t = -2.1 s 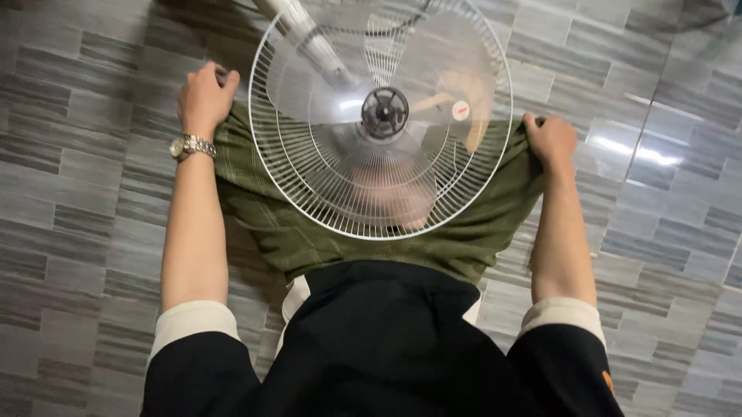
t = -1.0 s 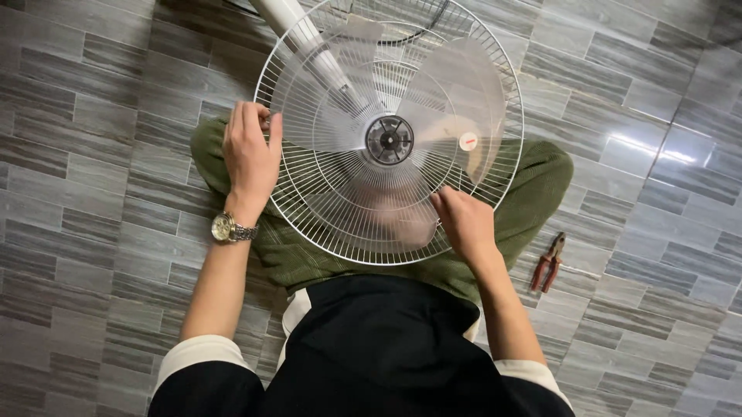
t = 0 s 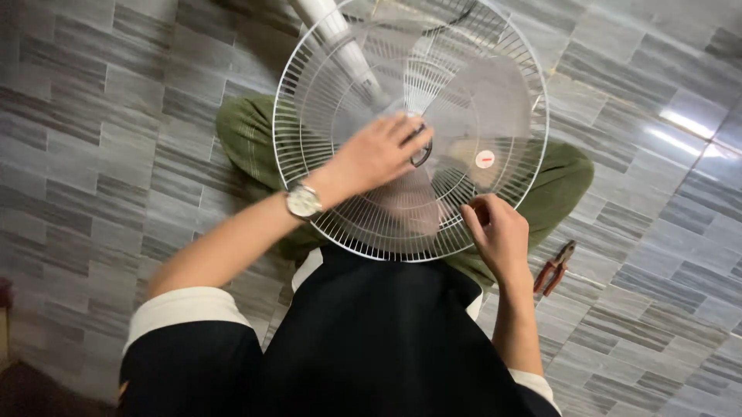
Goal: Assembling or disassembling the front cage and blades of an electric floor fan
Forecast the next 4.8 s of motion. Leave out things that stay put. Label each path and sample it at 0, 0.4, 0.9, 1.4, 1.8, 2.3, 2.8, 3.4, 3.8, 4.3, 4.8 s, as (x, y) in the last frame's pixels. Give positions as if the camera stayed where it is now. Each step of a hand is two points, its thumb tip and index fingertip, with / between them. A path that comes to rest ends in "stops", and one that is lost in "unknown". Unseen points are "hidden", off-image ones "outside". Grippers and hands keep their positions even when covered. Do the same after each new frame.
left hand: (413, 159)/(429, 127) (319, 101)/(307, 92) (383, 97)/(379, 72) (356, 113)/(351, 100) (369, 130)/(365, 107) (300, 119)/(293, 122) (312, 118)/(307, 116) (314, 115)/(309, 116) (316, 117)/(310, 116) (313, 137)/(310, 129) (309, 125)/(281, 101)
right hand: (462, 207)/(471, 207) (419, 219)/(424, 218) (424, 219)/(424, 206) (487, 179)/(490, 176) (480, 193)/(483, 188) (504, 110)/(504, 87) (473, 112)/(480, 80) (473, 105)/(473, 78) (477, 122)/(488, 92) (550, 141)/(566, 121) (540, 145)/(523, 137)

